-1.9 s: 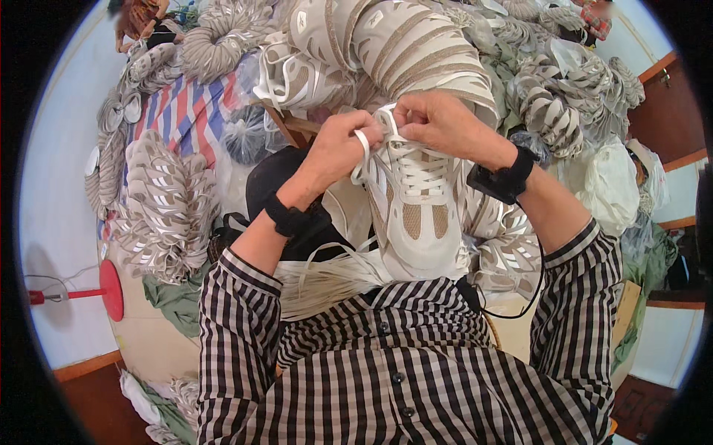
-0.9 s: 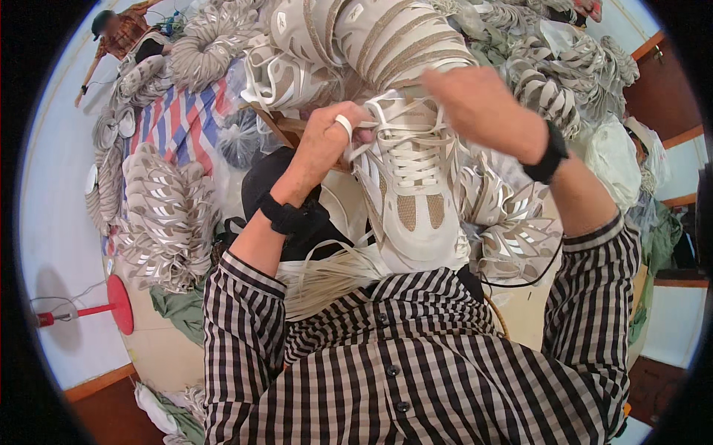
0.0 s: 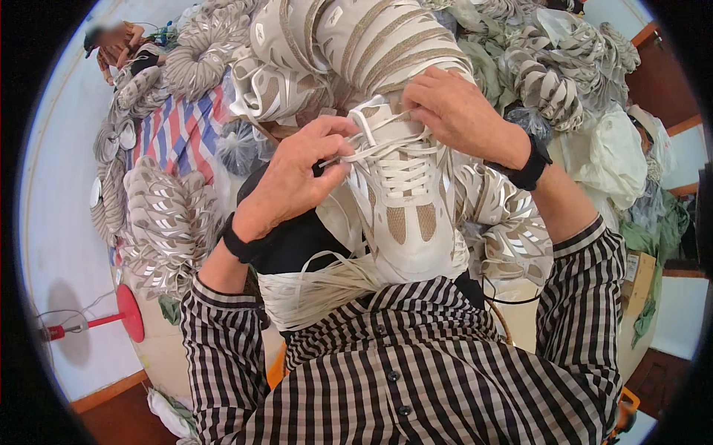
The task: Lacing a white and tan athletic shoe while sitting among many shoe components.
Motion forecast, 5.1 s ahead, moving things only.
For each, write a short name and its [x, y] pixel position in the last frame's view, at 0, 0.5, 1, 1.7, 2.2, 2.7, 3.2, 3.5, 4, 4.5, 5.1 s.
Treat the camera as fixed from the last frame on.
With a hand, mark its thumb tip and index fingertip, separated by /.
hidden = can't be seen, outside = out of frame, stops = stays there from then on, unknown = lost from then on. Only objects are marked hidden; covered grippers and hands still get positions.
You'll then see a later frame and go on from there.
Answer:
left hand: [341, 164]/[347, 152] [351, 125]/[355, 121] [352, 153]/[355, 145] [340, 132]/[356, 113] [358, 99]/[371, 92] [395, 120]/[401, 122] [407, 134]/[410, 132] [409, 130]/[406, 127] [264, 164]/[259, 163] [280, 144]/[281, 156] [283, 151]/[283, 160]
right hand: [417, 114]/[412, 106] [428, 109]/[422, 111] [465, 89]/[452, 84] [484, 84]/[479, 81] [474, 114]/[470, 97] [439, 130]/[437, 124] [431, 132]/[433, 134] [439, 116]/[434, 130] [446, 113]/[435, 128] [442, 121]/[435, 129] [447, 113]/[440, 116]

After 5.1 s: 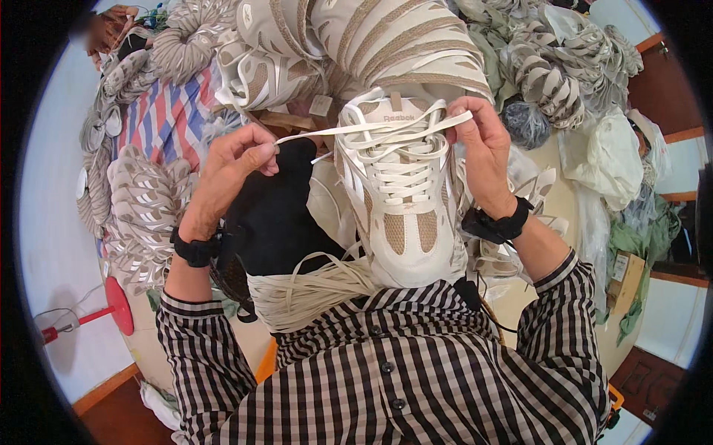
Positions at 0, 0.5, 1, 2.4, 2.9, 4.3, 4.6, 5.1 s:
laced white and tan shoe upper: [404, 198] [404, 198] [404, 197] [403, 196] [405, 196] [403, 184] [406, 178] [464, 115]
curved stack of nested shoe uppers: [372, 27] [372, 27] [372, 27] [372, 27] [372, 27] [387, 11] [384, 17] outside
white threaded shoelace: [394, 145] [392, 146] [391, 147] [398, 144] [402, 152] [417, 155] stops
left hand: [273, 144]/[273, 154] [256, 147]/[257, 158] [256, 161]/[258, 172] [219, 166]/[218, 162] [253, 157]/[255, 142] [378, 79]/[382, 49] [424, 68]/[457, 47] [394, 16]/[426, 2]
right hand: [458, 109]/[449, 112] [446, 120]/[443, 121] [447, 116]/[451, 118] [439, 128]/[447, 120] [441, 128]/[449, 121] [397, 273]/[383, 249] [388, 261]/[380, 241] [516, 182]/[522, 158]

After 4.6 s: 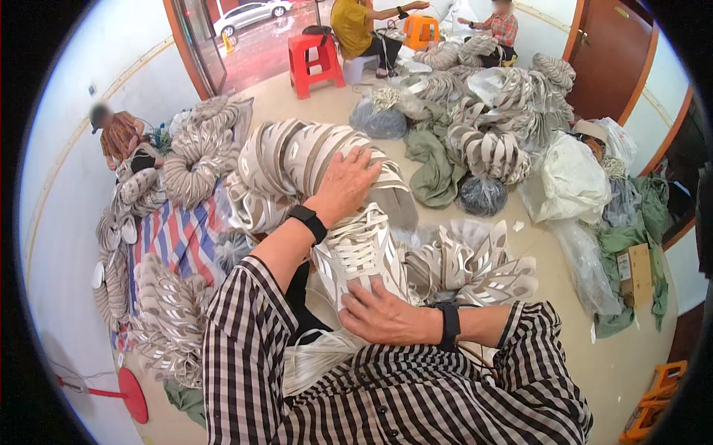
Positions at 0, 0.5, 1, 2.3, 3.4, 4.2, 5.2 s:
laced white and tan shoe upper: [362, 263] [384, 209] [376, 203] [340, 191] [370, 203] [377, 199] hidden
unlaced white and tan shoe upper: hidden [386, 266] [386, 266] [366, 276] [368, 280] [359, 289] [376, 281]
curved stack of nested shoe uppers: [329, 156] [311, 144] [310, 147] [300, 159] [310, 162] [314, 159] [320, 162]
left hand: [362, 185]/[378, 163] [334, 154]/[350, 137] [333, 152]/[349, 135] [339, 202]/[323, 189] [328, 229]/[325, 214] [340, 188]/[343, 160] [356, 216]/[343, 205]
right hand: [362, 322]/[352, 307] [442, 241]/[435, 222] [429, 225]/[416, 205] [363, 183]/[351, 174] [358, 203]/[350, 193] [361, 210]/[362, 211] [380, 195]/[384, 195]

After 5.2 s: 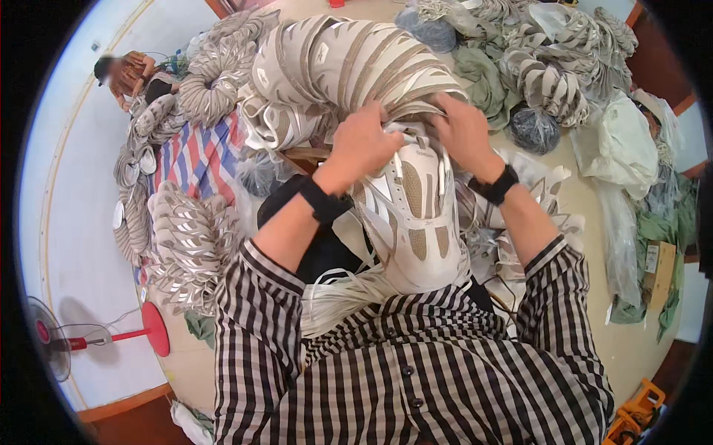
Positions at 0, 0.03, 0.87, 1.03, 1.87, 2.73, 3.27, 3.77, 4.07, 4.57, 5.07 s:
unlaced white and tan shoe upper: [419, 214] [419, 215] [403, 223] [396, 224] [413, 220] [408, 219] [413, 221] [403, 214] [403, 218] [377, 225] [386, 223]
left hand: [402, 131]/[386, 117] [399, 134]/[383, 125] [373, 162]/[379, 144] [366, 165]/[373, 141] [386, 156]/[390, 135] [381, 148]/[390, 136] [382, 143]/[390, 134] [384, 133]/[395, 126] [390, 131]/[402, 123] [365, 140]/[384, 114] [359, 143]/[370, 138]
right hand: [433, 109]/[438, 110] [432, 109]/[436, 109] [402, 81]/[396, 66] [403, 81]/[400, 66] [414, 86]/[426, 88] [424, 91]/[429, 81] [426, 99]/[433, 86] [419, 138]/[410, 135] [419, 134]/[410, 139] [372, 140]/[374, 142] [379, 131]/[377, 126]

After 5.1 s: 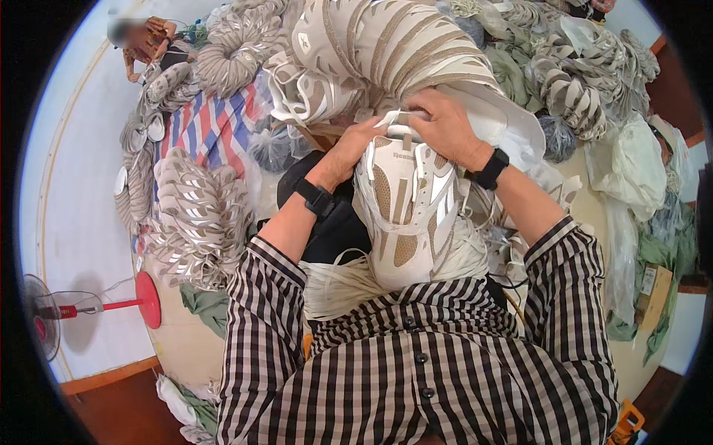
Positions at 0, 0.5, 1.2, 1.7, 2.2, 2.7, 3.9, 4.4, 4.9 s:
unlaced white and tan shoe upper: [408, 209] [412, 209] [405, 209] [433, 199] [432, 191] [428, 200] stops
left hand: [388, 126]/[399, 122] [391, 123]/[401, 123] [384, 126]/[393, 131] [382, 126]/[392, 131] [389, 117]/[400, 122] [416, 134]/[410, 119] [418, 135]/[422, 117] [421, 133]/[423, 117] [418, 131]/[416, 118]
right hand: [412, 115]/[409, 110] [408, 114]/[404, 111] [414, 133]/[412, 127] [422, 103]/[420, 100] [433, 122]/[428, 115] [445, 130]/[437, 129] [452, 166]/[434, 142] [461, 179]/[457, 164] [464, 190]/[464, 179]

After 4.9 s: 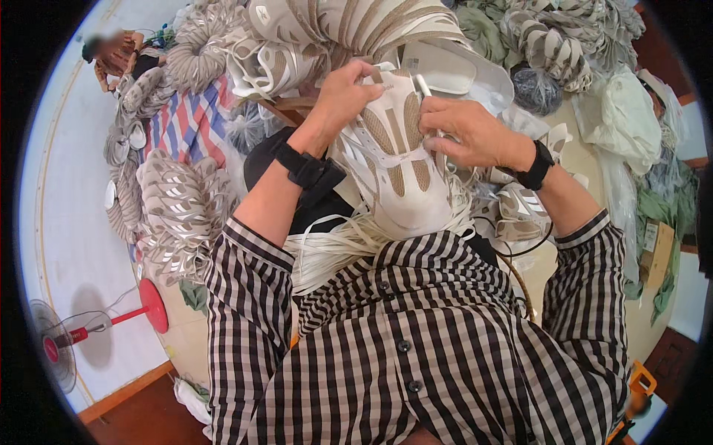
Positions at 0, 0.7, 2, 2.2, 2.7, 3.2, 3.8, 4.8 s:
long loose white shoelace: hidden hidden [335, 210] [335, 210] [329, 208] [334, 320] [332, 190] [335, 293]
left hand: [380, 90]/[378, 78] [411, 116]/[415, 93] [316, 245]/[318, 232] [301, 223]/[299, 212] [310, 213]/[308, 213] [278, 317]/[281, 315] [126, 305]/[122, 300] [149, 258]/[146, 249]
right hand: [435, 143]/[433, 132] [437, 131]/[431, 117] [448, 242]/[443, 233] [445, 241]/[442, 234] [420, 246]/[419, 238] [393, 326]/[396, 311] [588, 130]/[583, 118] [583, 85]/[566, 54]

